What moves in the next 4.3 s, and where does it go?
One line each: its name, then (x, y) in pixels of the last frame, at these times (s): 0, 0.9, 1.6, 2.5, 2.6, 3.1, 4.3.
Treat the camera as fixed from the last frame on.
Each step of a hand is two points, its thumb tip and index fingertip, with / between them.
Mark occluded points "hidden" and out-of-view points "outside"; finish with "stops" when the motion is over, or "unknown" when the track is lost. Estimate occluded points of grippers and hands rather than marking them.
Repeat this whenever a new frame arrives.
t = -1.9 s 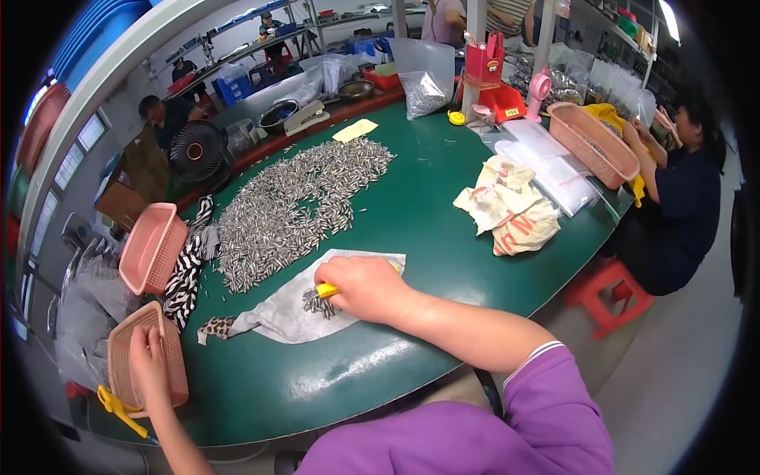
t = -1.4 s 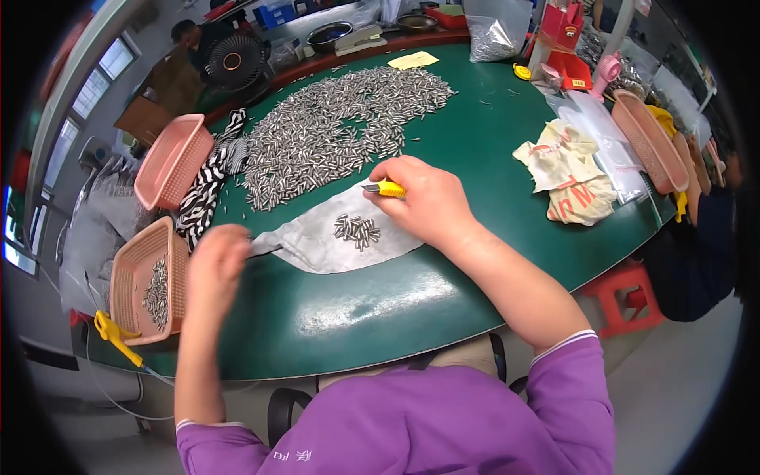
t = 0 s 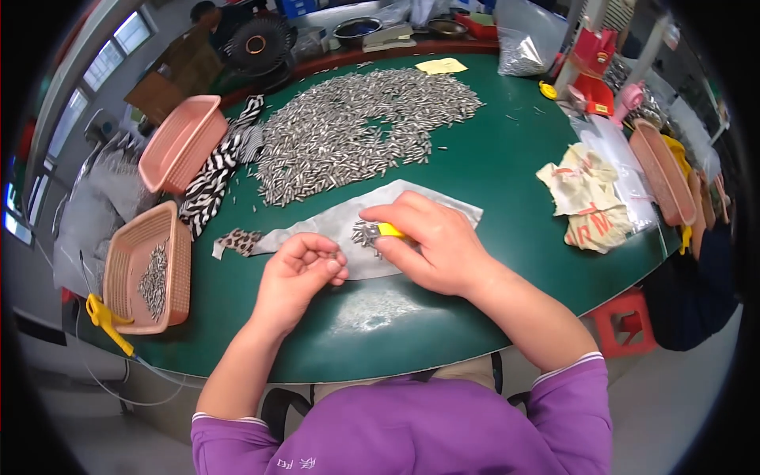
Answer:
yellow utility knife: (389, 230) (362, 272) stops
small metal pin: (338, 253) (347, 267) (347, 269) (347, 270) (346, 271) (338, 265) (341, 267)
left hand: (335, 260)/(333, 246) (338, 270)/(343, 263) (340, 269)/(344, 265) (340, 270)/(345, 267) (339, 271)/(344, 268) (338, 272)/(333, 260) (340, 274)/(335, 265)
right hand: (380, 242)/(370, 216) (377, 271)/(351, 258) (376, 273)/(352, 259) (376, 271)/(350, 258) (381, 259)/(355, 244) (376, 272)/(354, 258) (377, 268)/(354, 253)

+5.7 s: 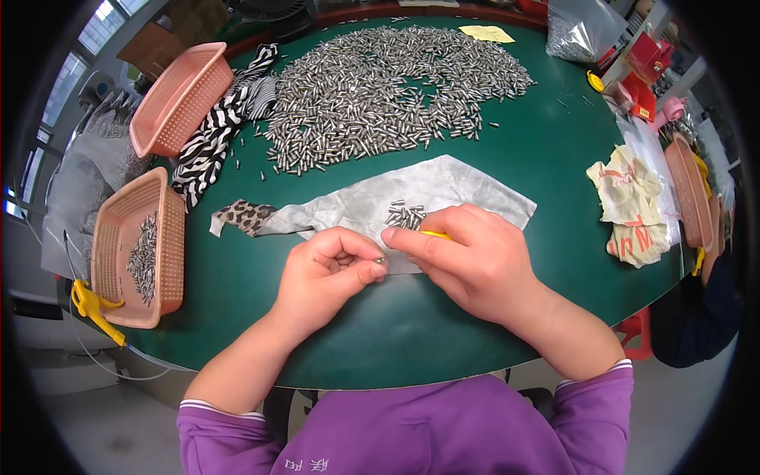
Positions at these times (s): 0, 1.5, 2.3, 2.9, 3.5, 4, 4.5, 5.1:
yellow utility knife: (435, 235) hidden (465, 201) (452, 219) (455, 213) (427, 280) (428, 241) (403, 267)
small metal pin: hidden hidden hidden hidden hidden (399, 279) (381, 258) (382, 254)
left hand: (377, 268)/(373, 259) (378, 266)/(373, 254) (185, 211)/(185, 206) (346, 253)/(349, 229) (378, 269)/(385, 257) (394, 282)/(401, 273) (381, 265)/(377, 252) (378, 260)/(373, 248)
right hand: (422, 254)/(396, 236) (426, 249)/(406, 231) (459, 210)/(459, 195) (450, 238)/(452, 217) (448, 230)/(450, 210) (418, 286)/(405, 267) (423, 257)/(410, 224) (417, 268)/(396, 249)

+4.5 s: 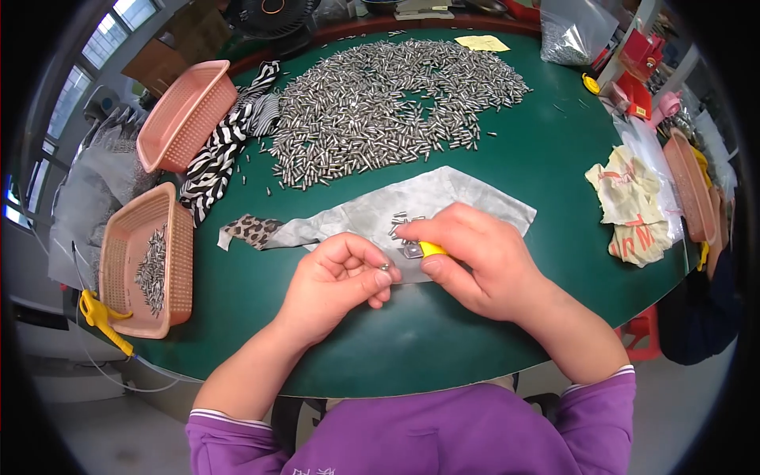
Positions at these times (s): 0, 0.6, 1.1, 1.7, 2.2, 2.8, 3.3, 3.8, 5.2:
yellow utility knife: (429, 249) (405, 276) (405, 273) (408, 271) (430, 251) (402, 274) (403, 270) (426, 252) (404, 272)
left hand: (385, 274)/(381, 262) (382, 270)/(376, 258) (379, 267)/(375, 258) (382, 268)/(377, 259) (379, 266)/(377, 256) (379, 267)/(375, 254) (379, 266)/(376, 256) (379, 267)/(375, 259) (376, 261)/(384, 256)
right hand: (425, 265)/(411, 234) (420, 276)/(399, 258) (423, 269)/(401, 251) (423, 265)/(399, 247) (422, 270)/(398, 252) (418, 273)/(397, 254) (419, 271)/(398, 242) (419, 272)/(402, 229) (416, 272)/(398, 250)

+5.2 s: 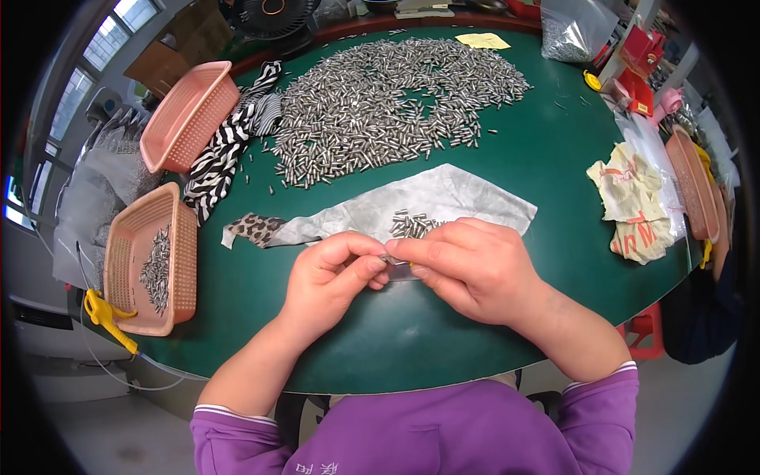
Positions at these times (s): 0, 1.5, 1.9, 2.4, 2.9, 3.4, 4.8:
yellow utility knife: (405, 270) (407, 266) (421, 257) (440, 245) (403, 271) (454, 205) (423, 285)
small metal pin: (386, 258) (385, 255) (391, 264) (386, 260) (386, 258) (368, 238) hidden
left hand: (377, 259)/(385, 253) (376, 256)/(381, 256) (386, 267)/(394, 271) (379, 262)/(385, 259) (379, 259)/(383, 258) (350, 235)/(362, 237) (393, 281)/(398, 272)
right hand: (416, 269)/(398, 247) (422, 266)/(398, 247) (428, 249)/(406, 228) (426, 258)/(421, 224) (419, 272)/(397, 249) (441, 219)/(436, 185) (422, 286)/(407, 270)

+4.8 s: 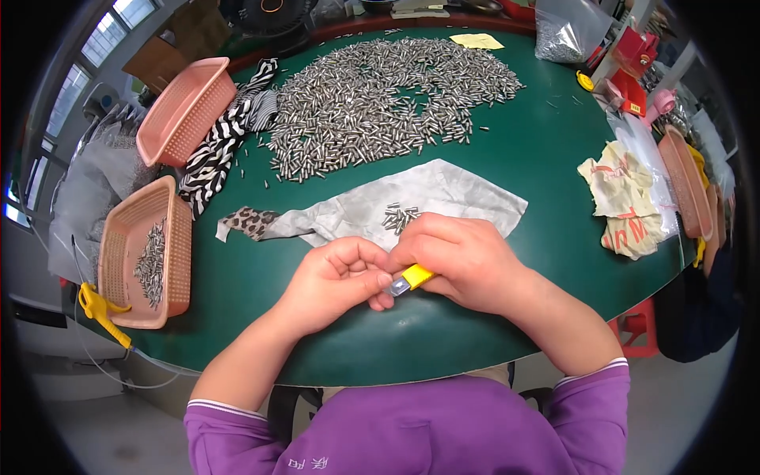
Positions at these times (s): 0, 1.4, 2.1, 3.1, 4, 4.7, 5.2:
yellow utility knife: (414, 277) (395, 262) stops
left hand: (385, 274)/(390, 265) (368, 253)/(369, 241) (364, 250)/(368, 242) (364, 248)/(366, 241) (362, 243)/(376, 246) (361, 242)/(373, 251) (363, 246)/(375, 258)
right hand: (414, 278)/(399, 261) (413, 261)/(386, 241) (414, 256)/(390, 235) (412, 260)/(386, 240) (415, 259)/(386, 239) (413, 259)/(387, 239) (419, 247)/(392, 224)

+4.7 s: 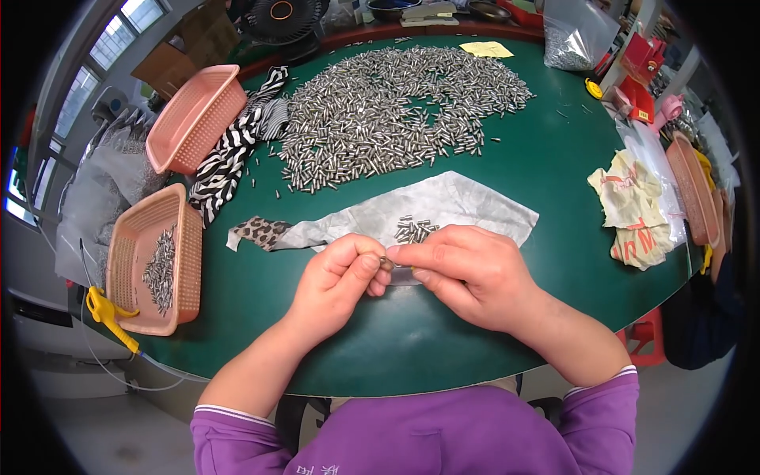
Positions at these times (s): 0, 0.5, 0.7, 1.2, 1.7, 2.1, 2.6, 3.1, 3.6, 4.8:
yellow utility knife: (407, 273) (407, 272) (407, 272) (436, 236) (462, 202) (464, 201) (446, 240) (431, 278) (431, 279) (406, 277)
small metal pin: (386, 262) (382, 261) (384, 261) (389, 271) (372, 251) hidden hidden hidden hidden hidden
small metal pin: hidden hidden hidden hidden hidden hidden hidden hidden (400, 283) (380, 258)
left hand: (374, 254)/(386, 263) (375, 259)/(388, 270) (372, 252)/(386, 264) (380, 265)/(392, 274) (363, 250)/(369, 245) (140, 253)/(136, 246) (275, 228)/(274, 203) (390, 279)/(399, 266) (394, 285)/(398, 272) (379, 265)/(375, 255)
right hand: (426, 272)/(400, 252) (432, 260)/(405, 238) (426, 270)/(400, 248) (428, 248)/(411, 225) (446, 213)/(446, 183) (462, 205)/(462, 193) (448, 255)/(448, 238) (432, 278)/(417, 265) (422, 286)/(402, 254) (426, 272)/(401, 256)

